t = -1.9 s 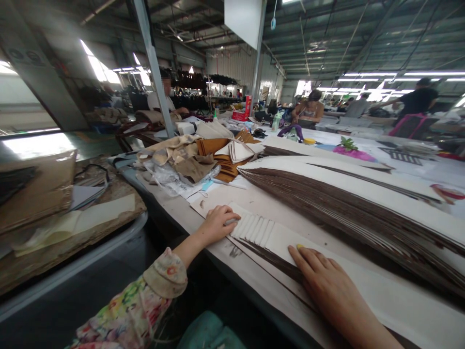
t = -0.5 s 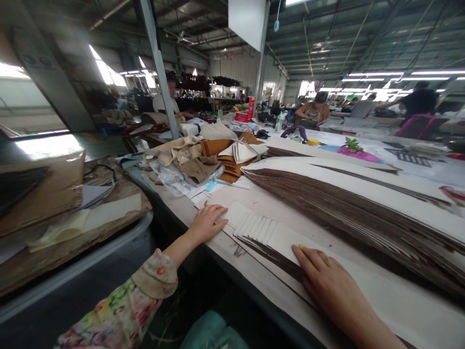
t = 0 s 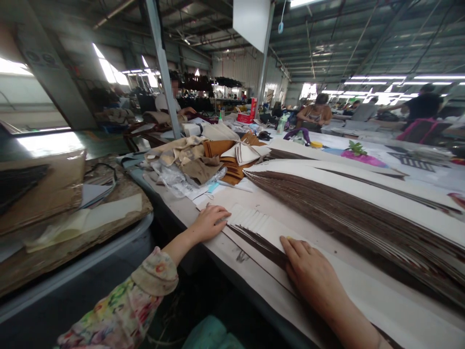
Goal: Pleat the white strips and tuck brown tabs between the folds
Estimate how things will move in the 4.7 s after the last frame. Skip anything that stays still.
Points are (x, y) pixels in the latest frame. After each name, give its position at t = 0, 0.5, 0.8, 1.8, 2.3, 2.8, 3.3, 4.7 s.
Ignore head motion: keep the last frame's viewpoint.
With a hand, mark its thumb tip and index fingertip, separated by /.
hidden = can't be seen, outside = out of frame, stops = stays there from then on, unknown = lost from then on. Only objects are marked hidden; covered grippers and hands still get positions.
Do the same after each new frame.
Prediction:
stack of long white strips with brown undersides: (336, 273) (333, 271) (335, 273) (340, 277) (340, 279) (346, 280) (331, 284) (371, 293)
left hand: (226, 221)/(231, 216) (221, 219)/(230, 214) (224, 220)/(229, 215) (237, 216)/(233, 219) (238, 217)/(234, 221) (251, 218)/(255, 214) (274, 252)/(278, 235) (309, 269)/(292, 246)
right hand: (297, 258)/(282, 240) (292, 256)/(278, 238) (283, 258)/(276, 241) (286, 257)/(279, 242) (296, 262)/(281, 244) (283, 263)/(279, 245) (306, 242)/(313, 250) (377, 310)/(382, 296)

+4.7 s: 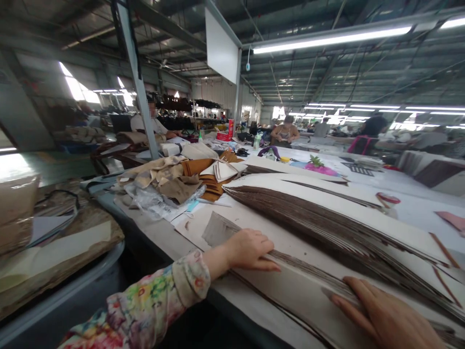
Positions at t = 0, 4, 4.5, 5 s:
stack of long white strips with brown undersides: (327, 284) (307, 188) (305, 186) (322, 193)
left hand: (279, 273)/(265, 254) (305, 200)/(303, 184) (303, 197)/(302, 183) (419, 296)/(459, 295)
right hand: (333, 299)/(338, 286) (385, 200)/(376, 198) (401, 238)/(399, 227) unknown

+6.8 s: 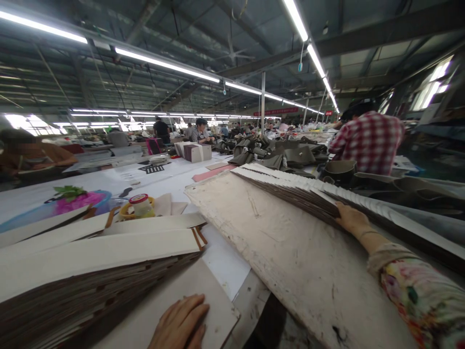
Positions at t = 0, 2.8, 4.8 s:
left hand: (201, 335)/(206, 309) (195, 338)/(206, 320) unknown

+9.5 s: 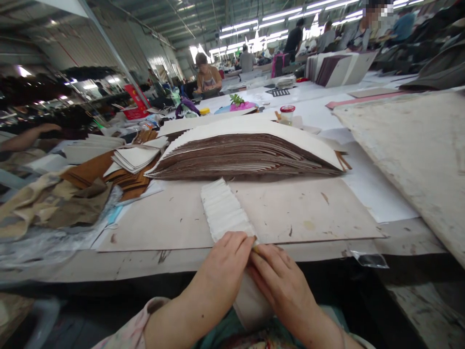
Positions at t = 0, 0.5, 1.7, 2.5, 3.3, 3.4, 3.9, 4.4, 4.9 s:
staggered stack of white strips: (244, 262) (245, 262) (234, 263) (232, 256) (229, 257) (230, 256) (234, 253) stops
left hand: (241, 258)/(257, 244) (244, 259)/(255, 243) (226, 264)/(228, 255) (214, 272)/(220, 259) (214, 248)/(217, 241) (222, 244)/(227, 231) (241, 234)/(244, 233) (236, 237)/(245, 230) (239, 240)/(254, 230)
right hand: (256, 270)/(247, 252) (256, 261)/(258, 240) (243, 263)/(235, 249) (246, 266)/(223, 256) (246, 268)/(231, 254) stops

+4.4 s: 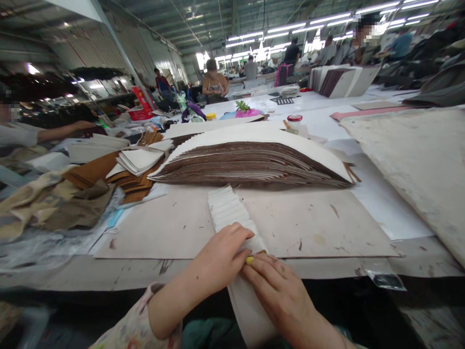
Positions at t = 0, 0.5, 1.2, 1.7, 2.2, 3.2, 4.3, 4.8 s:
left hand: (245, 250)/(254, 242) (249, 253)/(264, 242) (254, 256)/(264, 246) (238, 257)/(242, 252) (238, 256)/(239, 259) (230, 278)/(231, 258) (226, 241)/(227, 246) (242, 234)/(247, 217)
right hand: (260, 282)/(241, 267) (260, 284)/(242, 266) (260, 280)/(244, 265) (253, 264)/(244, 244) (246, 261)/(238, 249) (256, 267)/(231, 253) (255, 269)/(236, 253) (252, 270)/(237, 254)

